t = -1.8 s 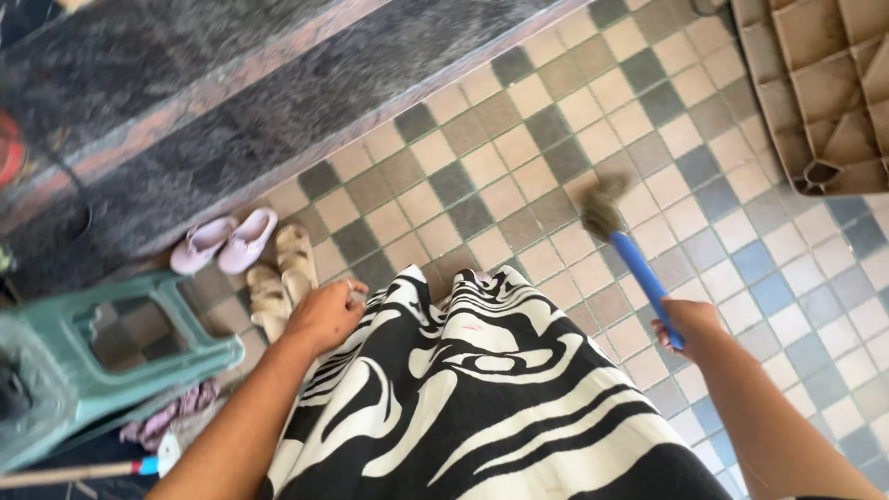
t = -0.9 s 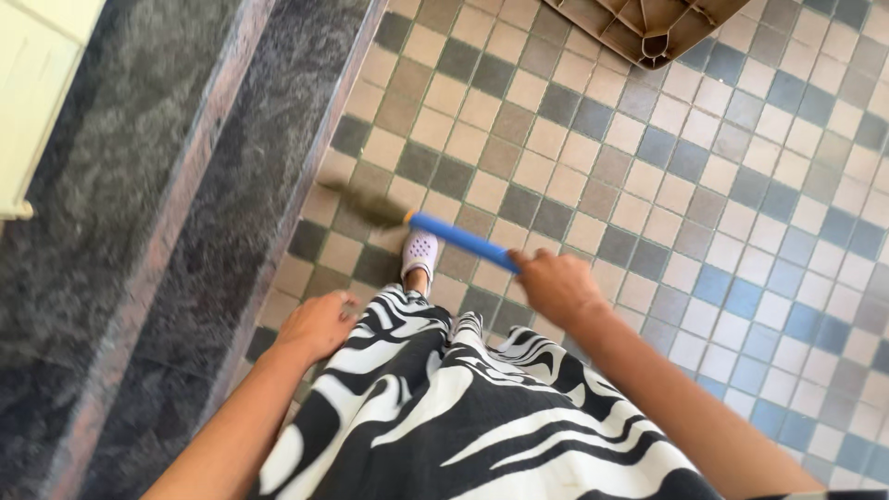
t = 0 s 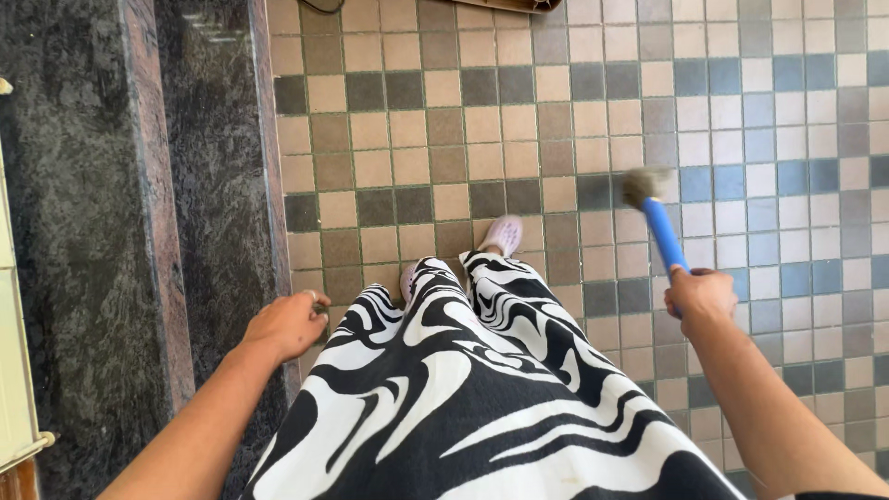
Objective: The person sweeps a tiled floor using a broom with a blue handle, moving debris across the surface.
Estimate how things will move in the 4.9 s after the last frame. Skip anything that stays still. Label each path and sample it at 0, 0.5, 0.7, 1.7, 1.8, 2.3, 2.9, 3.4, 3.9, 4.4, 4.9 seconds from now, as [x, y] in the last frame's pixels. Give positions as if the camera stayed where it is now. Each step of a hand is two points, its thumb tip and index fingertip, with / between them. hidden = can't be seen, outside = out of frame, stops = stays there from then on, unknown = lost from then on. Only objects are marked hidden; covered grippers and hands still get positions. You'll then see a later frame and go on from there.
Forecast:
grass broom with blue handle: [658, 222] [570, 113] [515, 117] [835, 213] [810, 253] [769, 215] [724, 173] outside [865, 256] [734, 306] outside
left hand: [324, 320]/[325, 305] [394, 262]/[392, 250] [444, 209]/[438, 198] [541, 80]/[533, 79] [566, 43]/[559, 44] outside outside outside outside outside outside
right hand: [674, 273]/[682, 279] [633, 202]/[637, 181] [603, 182]/[599, 154] [784, 281]/[778, 288] [754, 303]/[750, 311] [691, 258]/[686, 263] [699, 184]/[701, 189] outside [823, 248]/[816, 254] [738, 306]/[722, 296] [885, 201]/[883, 206]

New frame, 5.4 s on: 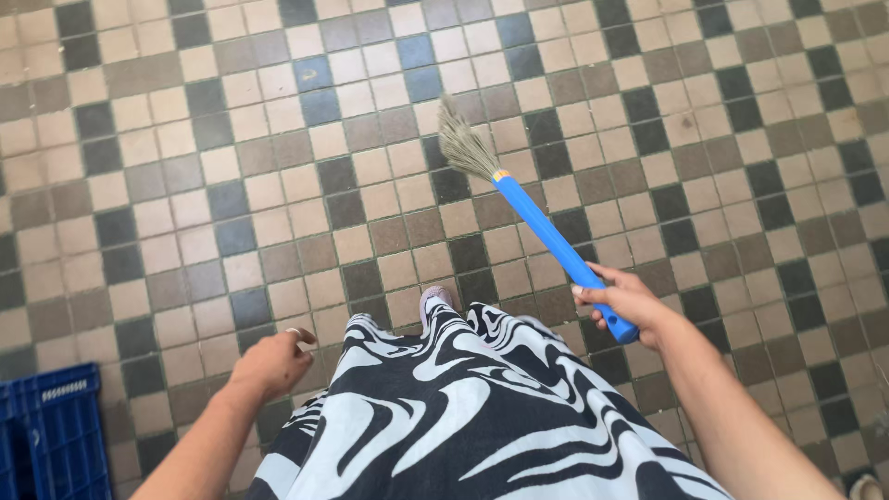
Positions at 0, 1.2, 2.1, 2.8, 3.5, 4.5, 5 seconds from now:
grass broom with blue handle: [521, 203] [671, 319] [702, 124] [739, 203] outside [873, 66] outside
left hand: [307, 357]/[308, 340] [418, 214]/[413, 207] [504, 130]/[494, 130] outside outside outside outside
right hand: [577, 295]/[576, 269] [685, 333]/[682, 339] [724, 176]/[716, 185] [747, 195]/[735, 202] outside outside/[883, 74] outside

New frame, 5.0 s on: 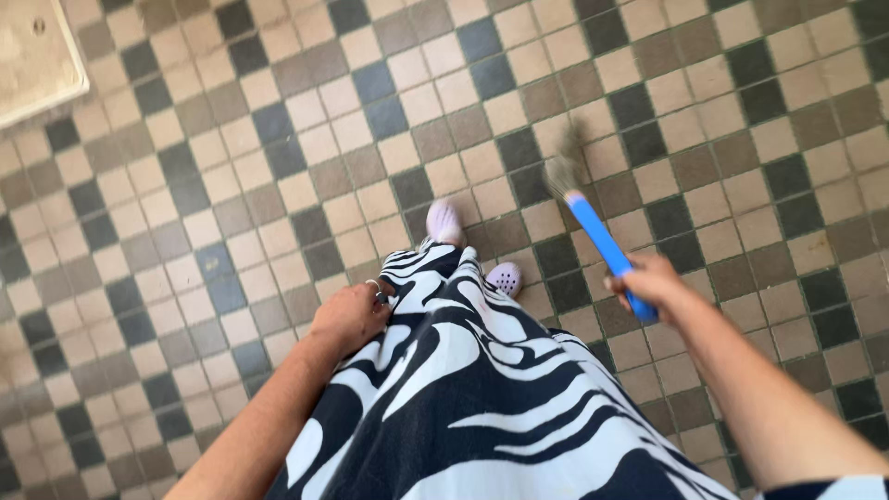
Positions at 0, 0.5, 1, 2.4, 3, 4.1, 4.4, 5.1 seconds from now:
grass broom with blue handle: [586, 217] [510, 105] [722, 168] outside outside outside outside outside
left hand: [383, 309]/[386, 295] [345, 232]/[350, 222] [347, 93]/[352, 88] outside outside outside outside outside
right hand: [606, 284]/[608, 275] [579, 183]/[587, 155] [687, 227]/[691, 231] outside outside outside outside outside

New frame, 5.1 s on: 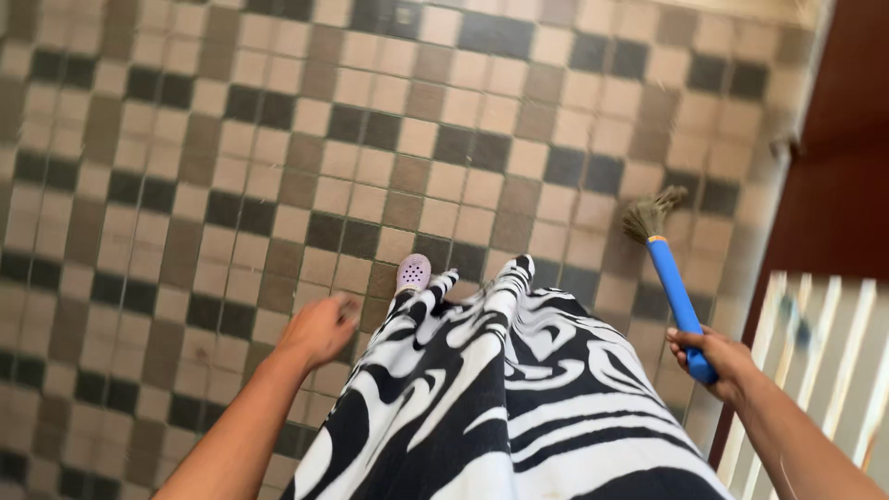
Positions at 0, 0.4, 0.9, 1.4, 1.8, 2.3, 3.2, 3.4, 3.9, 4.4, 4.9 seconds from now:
grass broom with blue handle: [663, 261] [548, 144] [291, 257] [376, 201] [458, 122] [234, 47] [368, 31] outside outside outside outside
left hand: [356, 320]/[352, 304] [338, 409]/[335, 395] [253, 334]/[257, 318] [176, 422]/[182, 409] [186, 368]/[189, 355] [143, 335]/[149, 330] [92, 231]/[107, 229] [87, 206]/[99, 208] [37, 225]/[51, 224] outside [20, 346]/[40, 348]
right hand: [674, 334]/[675, 332] [599, 228]/[598, 220] [379, 292]/[365, 260] [433, 244]/[438, 221] [467, 149]/[480, 151] [298, 93]/[320, 96] [415, 31]/[428, 29] outside outside outside [1, 64]/[17, 58]

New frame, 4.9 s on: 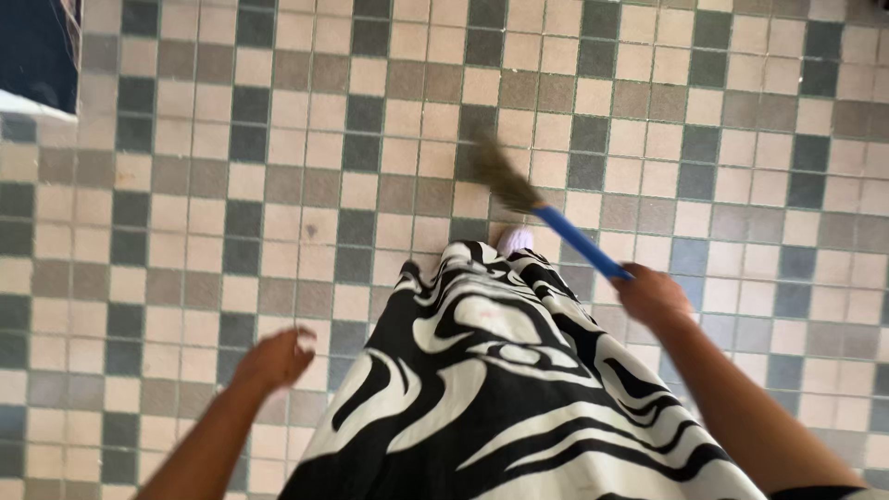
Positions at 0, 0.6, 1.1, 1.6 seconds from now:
grass broom with blue handle: [554, 221] [738, 289] [794, 198] outside
left hand: [313, 350]/[310, 338] [421, 188]/[419, 178] [452, 171]/[443, 167] [436, 147]/[426, 146]
right hand: [614, 279]/[619, 270] [778, 288]/[767, 303] [781, 209]/[781, 222] [722, 55]/[739, 44]

